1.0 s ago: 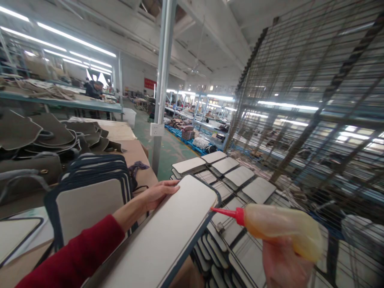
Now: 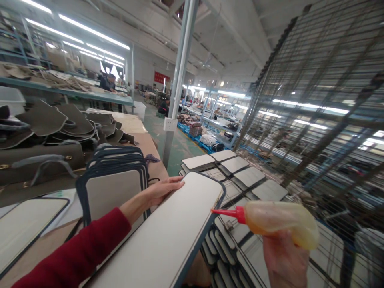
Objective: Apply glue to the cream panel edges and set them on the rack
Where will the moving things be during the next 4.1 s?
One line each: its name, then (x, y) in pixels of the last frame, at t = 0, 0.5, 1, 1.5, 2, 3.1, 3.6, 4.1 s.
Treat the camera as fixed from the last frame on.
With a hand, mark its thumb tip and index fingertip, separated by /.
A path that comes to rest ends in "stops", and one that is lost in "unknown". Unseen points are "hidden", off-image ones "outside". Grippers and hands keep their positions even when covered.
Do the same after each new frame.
glue bottle with red nozzle: (275, 220) (269, 222) (275, 220) (271, 225) (265, 226) (261, 232) (261, 237) (264, 241)
cream panel with dark border: (167, 236) (162, 240) (166, 242) (167, 240) (169, 236) (173, 228) (176, 218) (177, 210)
left hand: (188, 184)/(190, 180) (187, 183)/(188, 179) (190, 185)/(191, 182) (190, 184)/(190, 181) (188, 181)/(188, 179) (183, 172)/(186, 171) (182, 168)/(184, 167) (180, 166)/(183, 164)
right hand: (282, 224)/(280, 215) (275, 225)/(279, 209) (281, 222)/(280, 207) (279, 229)/(276, 211) (271, 230)/(273, 217) (267, 236)/(265, 218) (266, 240)/(261, 219) (254, 255)/(258, 260)

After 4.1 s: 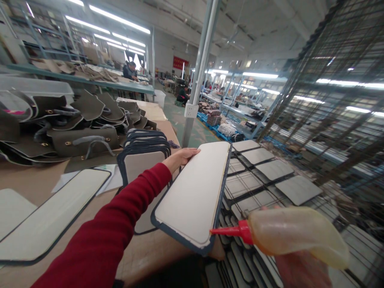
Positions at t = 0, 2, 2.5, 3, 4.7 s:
glue bottle with red nozzle: (290, 232) hidden (277, 234) (249, 219) (296, 249)
cream panel with dark border: (197, 192) (208, 173) (211, 171) (214, 168) (211, 184)
left hand: (200, 152)/(203, 151) (190, 150)/(193, 149) unknown

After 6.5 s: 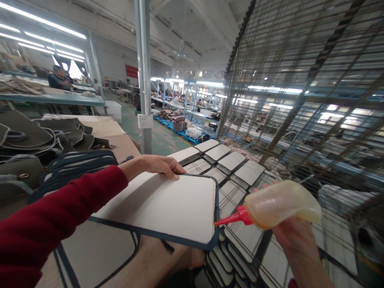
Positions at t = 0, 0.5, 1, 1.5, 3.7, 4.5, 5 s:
glue bottle with red nozzle: (278, 205) (274, 208) (271, 207) (271, 210) (266, 200) (254, 205) (250, 209)
cream panel with dark border: (165, 208) (161, 208) (160, 206) (160, 202) (181, 205) (178, 206) (182, 195)
left hand: (181, 183)/(190, 187) (176, 183)/(185, 185) (176, 181)/(185, 184) (176, 180)/(184, 183) (188, 175)/(192, 173) (185, 171)/(186, 168) (185, 165)/(184, 162)
right hand: (287, 207)/(275, 185) (280, 213)/(277, 190) (276, 209)/(274, 190) (277, 212)/(279, 193) (268, 202)/(274, 194) (250, 214)/(258, 204) (243, 222)/(253, 214)

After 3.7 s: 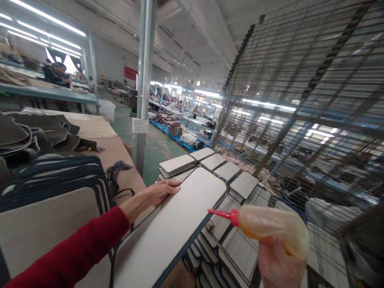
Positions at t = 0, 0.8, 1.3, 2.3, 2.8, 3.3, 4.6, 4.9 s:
glue bottle with red nozzle: (270, 226) (256, 229) (250, 234) (258, 240) (274, 199) (267, 229) (281, 232) (218, 256)
cream panel with dark border: (174, 226) (170, 227) (176, 213) (176, 199) (170, 219) (170, 217) (186, 227) (183, 221)
left hand: (185, 191)/(188, 187) (181, 185)/(182, 182) (181, 178)/(180, 175) (177, 169)/(178, 166) (183, 182)/(184, 179) (180, 182)/(181, 178) (195, 200)/(196, 193) (195, 195)/(195, 190)
right hand: (272, 229)/(277, 218) (252, 240)/(259, 228) (244, 250)/(254, 239) (261, 241)/(254, 222) (274, 202)/(287, 198) (271, 234)/(268, 221) (288, 236)/(297, 225) (227, 255)/(240, 237)

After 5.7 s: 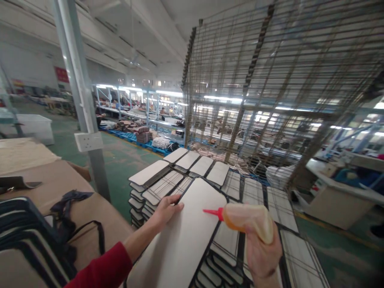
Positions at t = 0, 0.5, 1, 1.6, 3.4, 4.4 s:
glue bottle with red nozzle: (246, 219) (277, 236) (314, 243) (286, 253) (325, 235) (310, 234)
cream panel with dark border: (182, 236) (202, 238) (229, 246) (228, 235) (218, 224) (221, 225)
left hand: (188, 206)/(189, 201) (207, 207)/(206, 204) (232, 214)/(230, 209) (232, 202)/(227, 199) (219, 200)/(217, 195) (199, 246)/(184, 245)
right hand: (245, 226)/(258, 215) (283, 238)/(284, 229) (322, 246)/(317, 228) (291, 253)/(296, 241) (331, 235)/(327, 232) (317, 236)/(306, 226)

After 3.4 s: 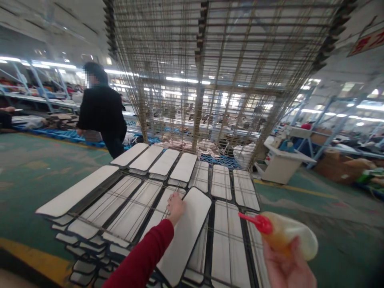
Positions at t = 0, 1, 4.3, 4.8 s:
glue bottle with red nozzle: (287, 234) (272, 234) hidden hidden
left hand: (182, 203)/(181, 196) (153, 281)/(135, 285) unknown
right hand: (293, 234)/(287, 228) (279, 235)/(268, 223) unknown

